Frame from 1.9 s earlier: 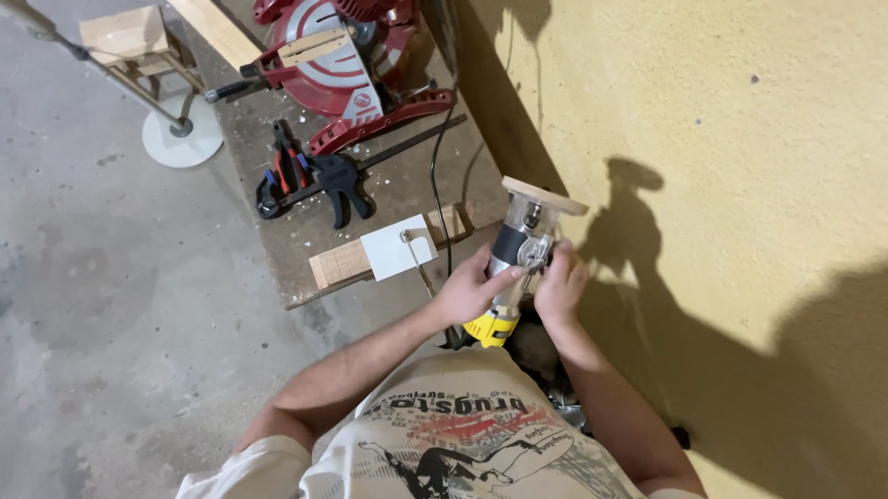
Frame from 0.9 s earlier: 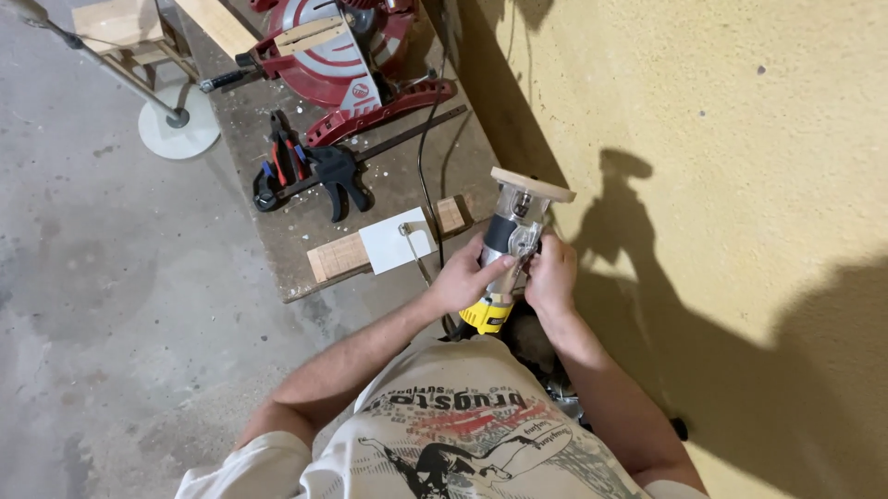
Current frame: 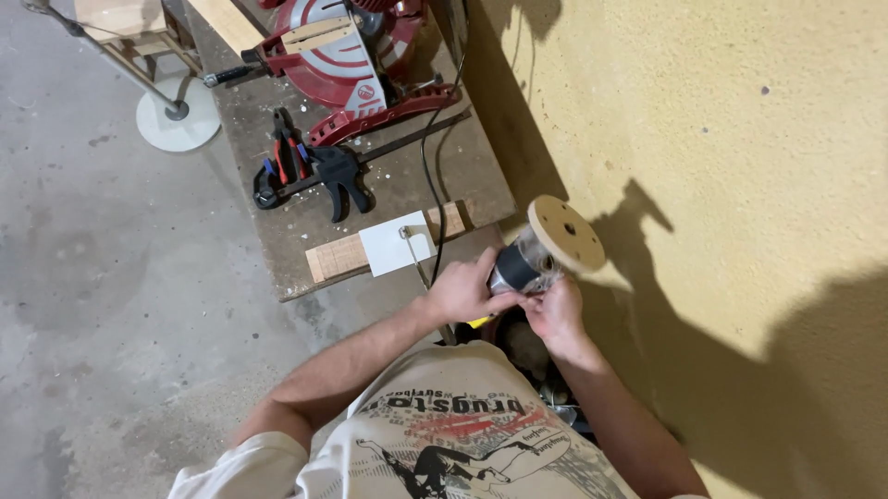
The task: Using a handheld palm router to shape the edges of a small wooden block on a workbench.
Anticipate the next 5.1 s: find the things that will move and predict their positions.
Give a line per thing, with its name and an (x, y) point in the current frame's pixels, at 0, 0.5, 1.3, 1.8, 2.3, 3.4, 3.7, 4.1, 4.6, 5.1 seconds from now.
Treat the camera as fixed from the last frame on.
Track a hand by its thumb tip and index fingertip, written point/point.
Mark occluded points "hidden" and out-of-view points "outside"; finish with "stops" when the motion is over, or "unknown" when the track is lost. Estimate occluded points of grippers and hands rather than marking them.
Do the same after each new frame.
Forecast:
yellow corded palm router: (527, 263) (516, 258) (526, 167) (546, 215) (557, 223) (505, 217) (493, 218) (481, 220) (476, 220) (475, 216)
left hand: (523, 298)/(502, 259) (531, 289)/(506, 269) (549, 156)/(539, 158) (538, 199)/(549, 219) (514, 236)/(510, 221) (507, 249)/(518, 184) (466, 245)/(457, 172) (441, 242)/(412, 214) (439, 239)/(410, 210) (435, 235)/(411, 211)
right hand: (543, 265)/(535, 279) (552, 251)/(534, 263) (508, 278)/(514, 261) (516, 234)/(552, 197) (519, 242)/(545, 203) (471, 235)/(487, 210) (459, 238)/(471, 216) (447, 230)/(467, 208) (445, 230)/(459, 210) (446, 227)/(456, 209)

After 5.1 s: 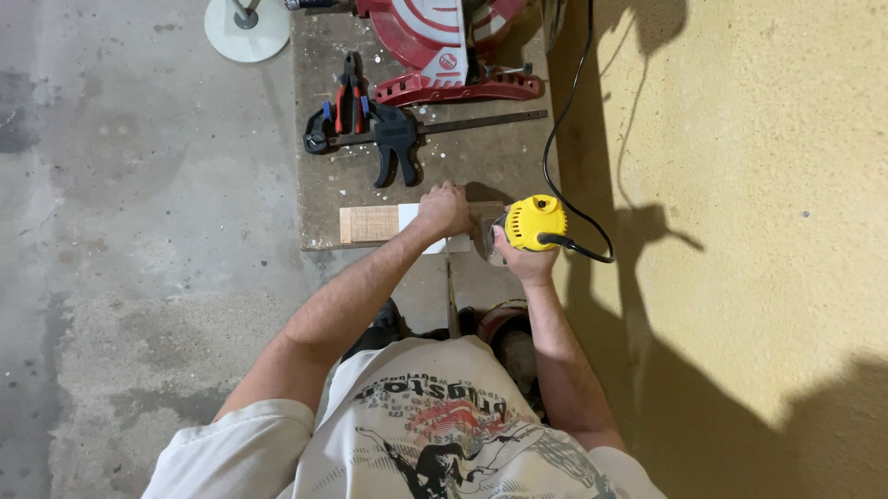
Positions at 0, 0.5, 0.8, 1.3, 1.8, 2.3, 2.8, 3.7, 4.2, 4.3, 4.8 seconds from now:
yellow corded palm router: (527, 226) (528, 224) (527, 223) (528, 221) (530, 219) (531, 212) (529, 199) (532, 200) (529, 219) (530, 220) (529, 207)
left hand: (478, 230)/(460, 198) (480, 226)/(460, 200) (482, 225)/(460, 200) (481, 224)/(461, 200) (482, 223)/(461, 201) (478, 219)/(460, 201) (476, 211)/(459, 203) (474, 210)/(460, 199) (481, 237)/(461, 198) (483, 237)/(461, 199) (483, 227)/(460, 200)
right hand: (493, 228)/(511, 214) (493, 226)/(509, 213) (493, 223)/(511, 211) (492, 220)/(511, 207) (493, 220)/(515, 205) (496, 213)/(519, 199) (494, 206)/(527, 186) (499, 204)/(522, 187) (492, 219)/(526, 201) (492, 219)/(527, 202) (495, 208)/(525, 191)

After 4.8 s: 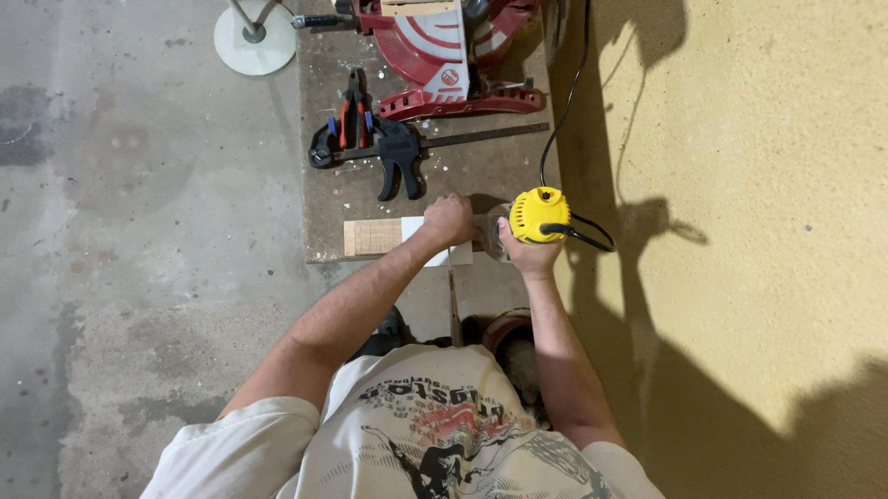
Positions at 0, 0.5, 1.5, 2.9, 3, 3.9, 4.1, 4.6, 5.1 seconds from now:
yellow corded palm router: (531, 219) (529, 206) (537, 228) (528, 208) (529, 206) (528, 193) (523, 184) (531, 232) (528, 226)
left hand: (486, 239)/(463, 212) (473, 225)/(461, 217) (487, 243)/(465, 212) (476, 227)/(462, 214) (475, 226)/(462, 215) (469, 217)/(460, 215) (466, 213)/(459, 215) (485, 243)/(464, 214) (486, 244)/(463, 214)
right hand: (497, 221)/(527, 204) (497, 210)/(536, 187) (499, 230)/(527, 213) (496, 212)/(535, 190) (496, 210)/(537, 188) (497, 196)/(529, 177) (490, 188)/(522, 170) (495, 230)/(527, 212) (494, 228)/(528, 208)

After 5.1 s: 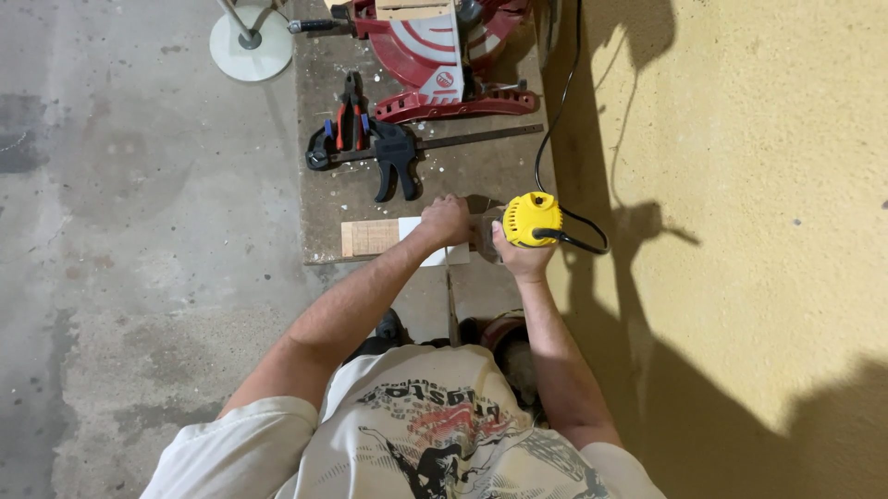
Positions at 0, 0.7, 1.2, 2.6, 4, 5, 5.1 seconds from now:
yellow corded palm router: (524, 223) (524, 203) (523, 195) (526, 231) (523, 195) (528, 230) (527, 232)
left hand: (483, 243)/(461, 213) (473, 224)/(459, 216) (469, 220)/(460, 215) (483, 243)/(461, 210) (469, 219)/(459, 215) (476, 243)/(459, 210) (476, 245)/(460, 211)
right hand: (492, 225)/(524, 206) (491, 206)/(528, 184) (492, 198)/(524, 180) (495, 231)/(519, 218) (490, 197)/(519, 181) (494, 232)/(525, 213) (494, 233)/(530, 213)

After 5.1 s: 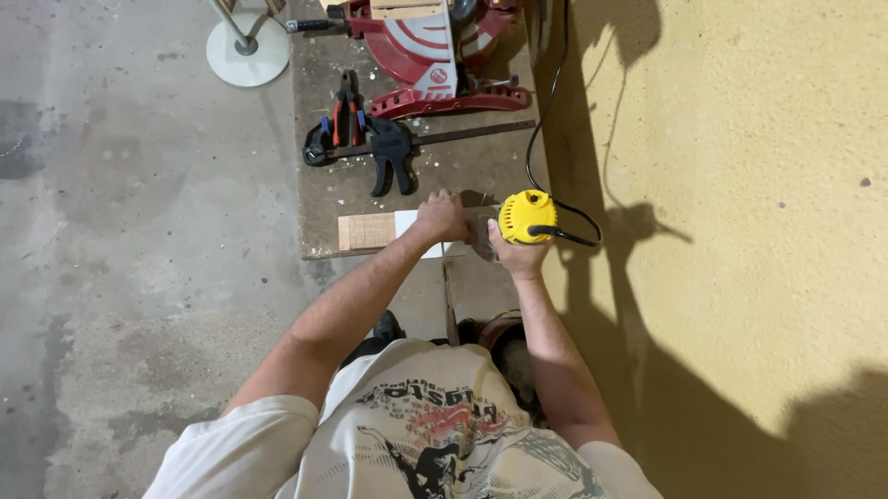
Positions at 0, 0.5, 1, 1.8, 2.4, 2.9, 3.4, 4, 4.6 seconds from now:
yellow corded palm router: (520, 222) (517, 210) (515, 194) (512, 176) (521, 220) (517, 213) (514, 198) (515, 185) (520, 202)
left hand: (471, 237)/(455, 204) (474, 234)/(454, 203) (468, 219)/(454, 203) (460, 209)/(453, 205) (475, 234)/(455, 203) (470, 234)/(455, 205) (469, 221)/(454, 204) (464, 211)/(453, 208) (473, 230)/(454, 204)
right hand: (488, 224)/(523, 203) (486, 214)/(523, 193) (483, 199)/(513, 180) (479, 179)/(507, 164) (487, 223)/(519, 203) (485, 215)/(521, 194) (482, 201)/(514, 183) (481, 186)/(510, 172) (487, 205)/(521, 185)

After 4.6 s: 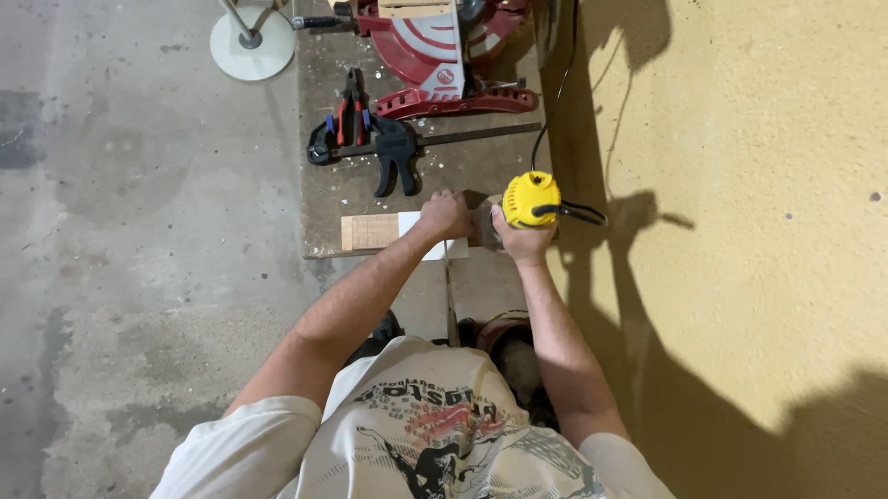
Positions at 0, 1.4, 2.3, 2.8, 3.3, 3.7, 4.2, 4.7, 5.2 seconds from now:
yellow corded palm router: (524, 205) (518, 193) (522, 192) (525, 228) (520, 215) (517, 200) (516, 189) (514, 178) (523, 220)
left hand: (476, 231)/(458, 204) (471, 218)/(456, 205) (471, 219)/(458, 204) (477, 247)/(458, 206) (476, 241)/(457, 206) (464, 224)/(456, 205) (471, 216)/(457, 206) (469, 214)/(457, 203) (478, 235)/(452, 205)
right hand: (492, 207)/(527, 188) (485, 194)/(515, 180) (490, 196)/(518, 179) (492, 228)/(525, 209) (489, 217)/(524, 198) (486, 204)/(518, 184) (483, 191)/(513, 177) (482, 182)/(509, 167) (488, 225)/(520, 206)

